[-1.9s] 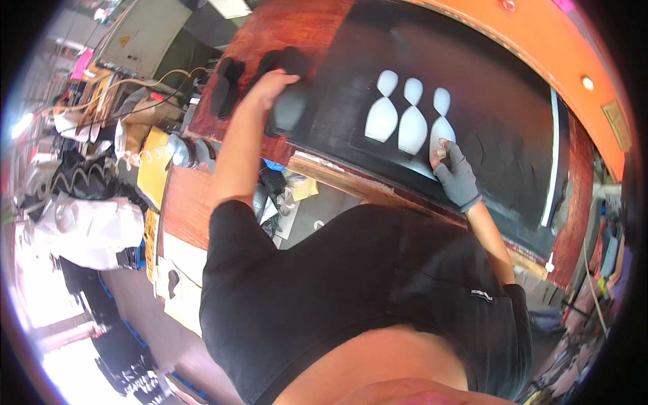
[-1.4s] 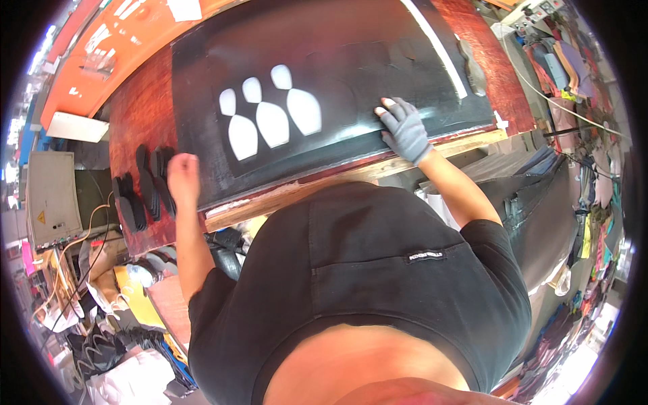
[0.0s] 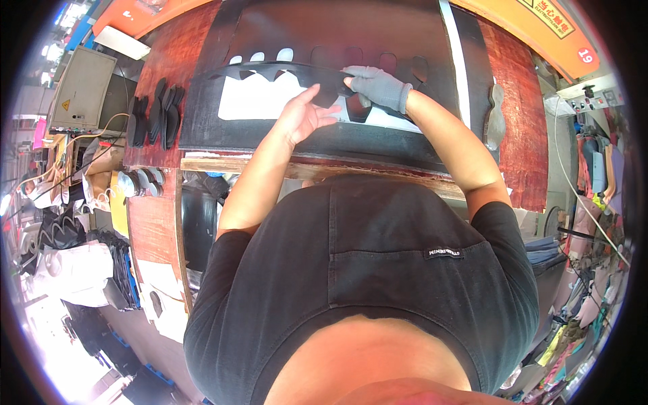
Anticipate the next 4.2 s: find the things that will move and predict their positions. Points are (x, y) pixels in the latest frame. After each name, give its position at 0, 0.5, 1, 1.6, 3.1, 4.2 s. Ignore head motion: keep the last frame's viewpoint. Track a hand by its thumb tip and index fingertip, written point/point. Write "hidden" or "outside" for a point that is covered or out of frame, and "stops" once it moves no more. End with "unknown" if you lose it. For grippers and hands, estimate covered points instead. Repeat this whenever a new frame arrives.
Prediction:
large black leather sheet with cutouts: (329, 56) (327, 54) (336, 35) (333, 73) (334, 77) (341, 68)
bunch of black cut leather pieces: (327, 89) (325, 92) (324, 114) hidden hidden (362, 147)
left hand: (316, 85)/(329, 89) (320, 96)/(325, 90) (321, 132)/(324, 117) (339, 126)/(345, 118) (371, 124)/(376, 129) (369, 147)/(370, 140)
right hand: (345, 83)/(340, 78) (343, 71)/(339, 65) (363, 47)/(347, 52) (331, 124)/(322, 117) (332, 118)/(326, 98) (435, 113)/(431, 107)

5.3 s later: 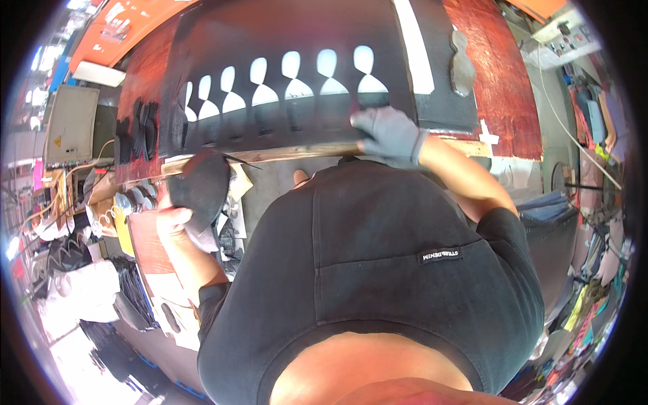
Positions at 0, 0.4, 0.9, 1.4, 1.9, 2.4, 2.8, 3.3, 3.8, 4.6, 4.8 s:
large black leather sheet with cutouts: (289, 66) (278, 53) stops
bunch of black cut leather pieces: (202, 187) (285, 109) (251, 81) (262, 81) (268, 88) (260, 89) (241, 69) (256, 67) (263, 73) (284, 84) (273, 78)
left hand: (193, 202)/(207, 163) (278, 123)/(283, 105) (223, 69)/(239, 58) (230, 66)/(241, 60) (235, 67)/(243, 66) (220, 71)/(239, 62) (198, 58)/(214, 51) (224, 57)/(229, 56) (231, 55)/(237, 55) (277, 93)/(280, 82) (251, 70)/(264, 60)
right hand: (363, 142)/(357, 119) (296, 90)/(286, 82) (252, 77)/(249, 56) (262, 65)/(266, 50) (271, 50)/(269, 50) (255, 88)/(267, 67) (264, 74)/(267, 54) (283, 77)/(277, 49) (290, 82)/(285, 64) (296, 90)/(291, 66) (286, 78)/(284, 66)

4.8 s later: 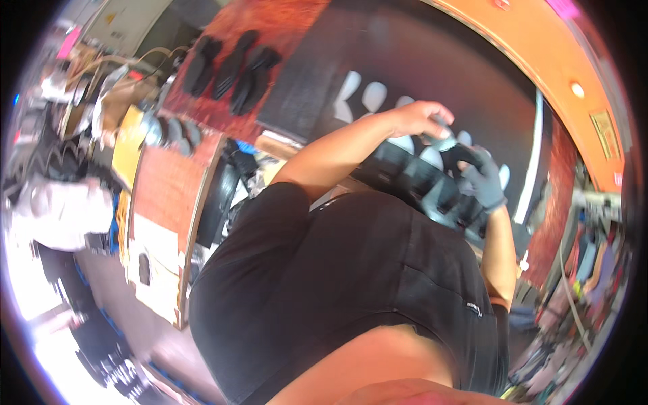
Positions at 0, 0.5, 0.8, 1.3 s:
bunch of black cut leather pieces: (451, 150) (355, 93) (232, 52) (239, 55)
left hand: (440, 128)/(446, 122) (346, 72)/(353, 73) (238, 34)/(245, 36) (249, 59)/(237, 52)
right hand: (464, 163)/(464, 148) (386, 133)/(392, 108) (400, 155)/(403, 141) (402, 157)/(406, 151)

